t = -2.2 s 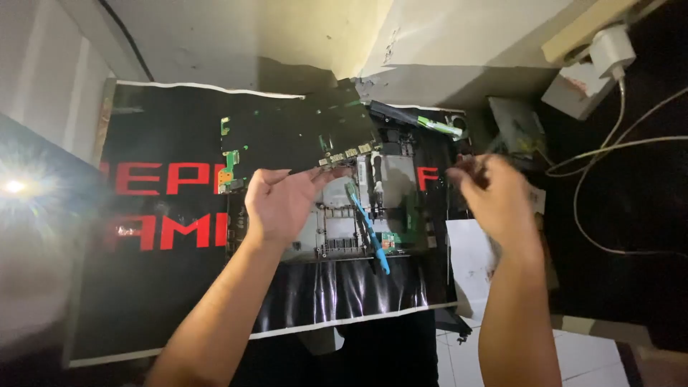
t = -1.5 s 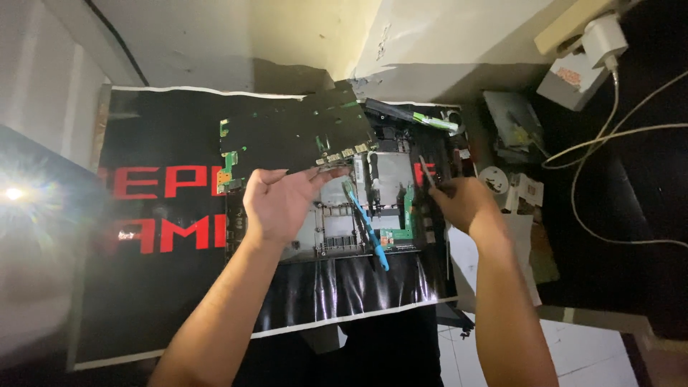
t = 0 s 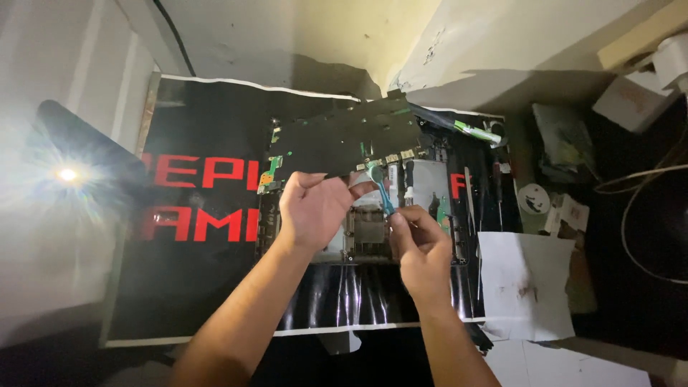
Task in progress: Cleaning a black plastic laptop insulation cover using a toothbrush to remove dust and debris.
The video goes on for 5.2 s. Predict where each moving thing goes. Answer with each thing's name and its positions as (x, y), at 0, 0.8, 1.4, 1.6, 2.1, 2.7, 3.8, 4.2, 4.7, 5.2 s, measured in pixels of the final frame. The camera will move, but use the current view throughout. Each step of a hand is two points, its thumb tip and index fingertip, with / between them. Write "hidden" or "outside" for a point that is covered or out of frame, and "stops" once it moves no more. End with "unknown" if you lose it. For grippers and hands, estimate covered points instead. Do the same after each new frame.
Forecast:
laptop motherboard with black insulation cover: (342, 142) (350, 146) (353, 146) (351, 144) (351, 146) (347, 147) (361, 149) (360, 149) (362, 150) (354, 146)
blue toothbrush: (389, 209) (395, 209) (404, 212) (397, 209) (407, 211) (404, 207) (413, 219) (409, 219) (408, 231) (414, 212)
left hand: (320, 177)/(351, 148) (323, 182)/(356, 170) (328, 182)/(359, 154) (325, 178)/(359, 156) (329, 187)/(361, 160) (326, 176)/(361, 162) (325, 173)/(359, 146) (321, 174)/(356, 156) (324, 176)/(355, 183) (323, 176)/(365, 161)
right hand: (396, 217)/(385, 221) (400, 216)/(394, 216) (405, 224)/(404, 217) (396, 218)/(396, 212) (411, 217)/(410, 214) (404, 216)/(407, 210) (410, 227)/(408, 222) (408, 223)/(406, 221) (403, 232)/(403, 230) (417, 222)/(417, 217)

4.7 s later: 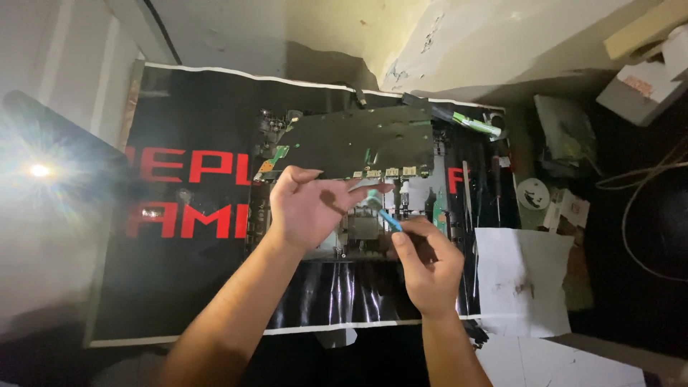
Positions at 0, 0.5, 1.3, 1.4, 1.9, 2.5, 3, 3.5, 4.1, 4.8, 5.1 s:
blue toothbrush: (401, 229) (407, 209) (451, 220) (448, 222) (439, 224) (417, 217) (382, 225) (387, 230) stops
left hand: (312, 171)/(344, 179) (311, 171)/(355, 155) (316, 172)/(313, 196) (313, 171)/(310, 188) (313, 168)/(317, 185) (311, 164)/(311, 188) (307, 169)/(345, 160) (327, 176)/(369, 194) (329, 192)/(376, 183) (331, 195)/(354, 152) (333, 197)/(350, 148)
right hand: (396, 230)/(396, 227) (411, 219)/(410, 214) (441, 230)/(441, 222) (437, 232)/(442, 227) (431, 234)/(432, 225) (412, 227)/(408, 231) (377, 224)/(386, 219) (396, 188)/(382, 184) (405, 191)/(394, 191) (407, 196)/(389, 197) (410, 195)/(391, 199)

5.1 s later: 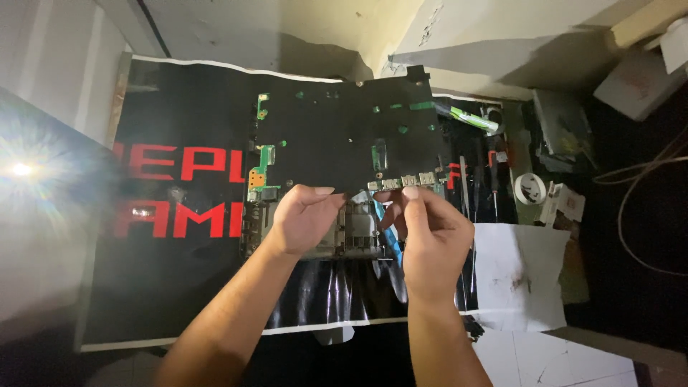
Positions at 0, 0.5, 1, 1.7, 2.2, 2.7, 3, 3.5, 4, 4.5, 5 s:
blue toothbrush: (388, 229) (388, 229) (388, 229) (388, 229) (388, 229) (393, 226) (395, 226) (440, 220) (426, 214) (423, 216) (399, 211)
left hand: (331, 195)/(349, 144) (332, 197)/(347, 149) (330, 197)/(361, 164) (297, 165)/(341, 171) (294, 164)/(331, 166) (307, 162)/(350, 142) (324, 170)/(350, 174) (336, 167)/(347, 187) (329, 163)/(352, 171) (335, 165)/(354, 176) (336, 168)/(345, 187)
right hand: (410, 192)/(391, 196) (409, 192)/(390, 200) (408, 191)/(390, 195) (405, 218)/(402, 212) (457, 231)/(438, 233) (401, 244)/(403, 241) (390, 230)/(394, 222) (439, 239)/(439, 217) (426, 232)/(424, 208) (425, 234)/(424, 213) (400, 229)/(402, 203)

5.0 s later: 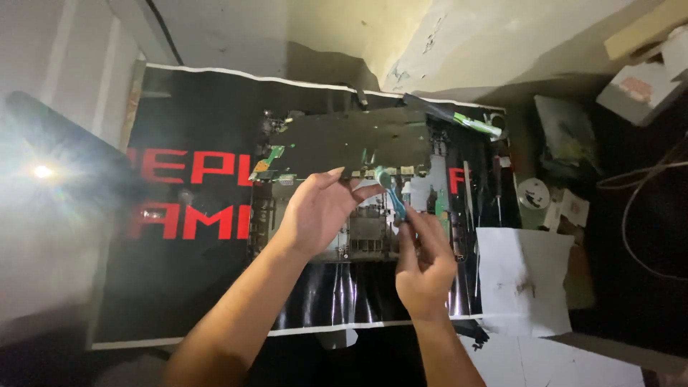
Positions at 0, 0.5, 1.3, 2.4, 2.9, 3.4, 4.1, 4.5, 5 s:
laptop motherboard with black insulation cover: (346, 145) (344, 144) (345, 145) (327, 124) (312, 118) (334, 130) (330, 132) (337, 137) (334, 137)
blue toothbrush: (402, 213) (409, 213) (438, 224) (416, 209) (459, 199) (461, 153) (431, 169) (408, 179) (408, 179)
left hand: (341, 171)/(349, 189) (336, 170)/(345, 185) (337, 171)/(332, 203) (331, 168)/(374, 171) (313, 164)/(347, 171) (274, 133)/(330, 123) (259, 145)/(317, 126) (267, 146)/(311, 135) (267, 146)/(315, 130)
right hand: (403, 231)/(405, 206) (411, 233)/(414, 215) (433, 246)/(440, 231) (417, 247)/(416, 209) (470, 239)/(455, 193) (483, 152)/(462, 149) (446, 164)/(501, 128) (421, 172)/(462, 127) (420, 175)/(455, 130)

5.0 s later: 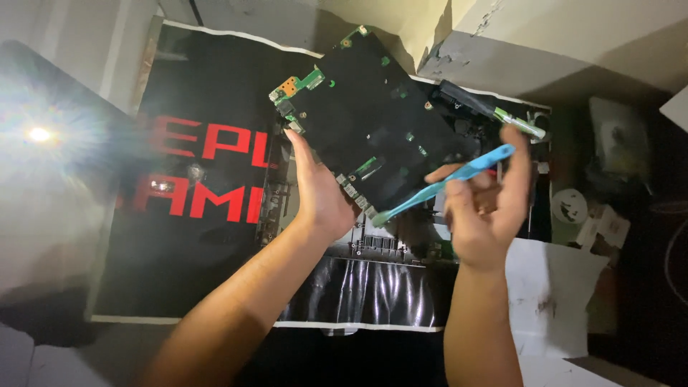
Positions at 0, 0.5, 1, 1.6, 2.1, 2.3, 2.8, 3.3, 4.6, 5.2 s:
laptop motherboard with black insulation cover: (363, 125) (372, 124) (376, 128) (375, 130) (378, 162) (399, 158) (398, 152) (406, 155) (401, 159) (396, 163)
blue toothbrush: (445, 184) (444, 181) (443, 176) (517, 192) (466, 218) (472, 210) (467, 206) (476, 210) (469, 210) (468, 215)
left hand: (288, 128)/(342, 114) (293, 129)/(348, 117) (297, 129)/(359, 116) (294, 126)/(346, 110) (308, 127)/(313, 124) (312, 110)/(339, 111) (320, 95)/(327, 126) (334, 113)/(339, 136) (415, 272)/(411, 226) (407, 263)/(415, 237)
right hand: (456, 178)/(506, 131) (461, 176)/(501, 137) (463, 170)/(509, 129) (548, 181)/(593, 154) (461, 163)/(449, 167) (444, 172)/(449, 168) (455, 164)/(457, 170) (457, 167)/(462, 182) (452, 171)/(455, 185) (444, 177)/(448, 187)

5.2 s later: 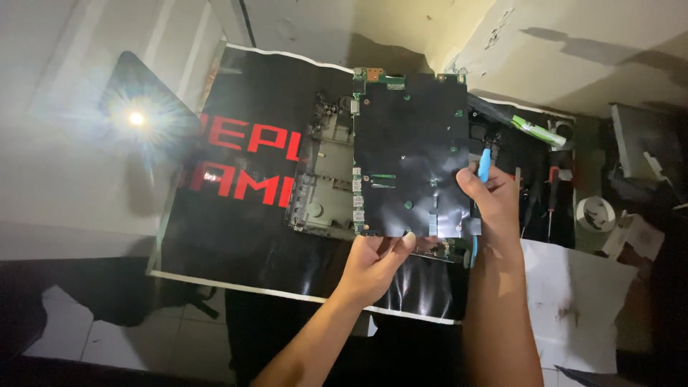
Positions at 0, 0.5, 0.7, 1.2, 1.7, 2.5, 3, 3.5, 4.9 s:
blue toothbrush: (479, 206) (480, 205) (479, 206) (478, 206) (475, 209) (547, 193) (459, 216) (436, 241) (466, 225)
left hand: (416, 243)/(424, 220) (416, 247)/(422, 221) (423, 248)/(424, 220) (410, 240)/(416, 214) (419, 238)/(419, 205) (388, 228)/(401, 239) (387, 225)/(397, 238) (389, 230)/(362, 255) (391, 226)/(407, 213)
right hand: (455, 170)/(461, 181) (460, 168)/(465, 184) (457, 166)/(465, 186) (453, 173)/(460, 179) (449, 175)/(454, 179) (624, 172)/(563, 172) (476, 227)/(475, 219) (446, 260)/(438, 240) (481, 239)/(477, 224)

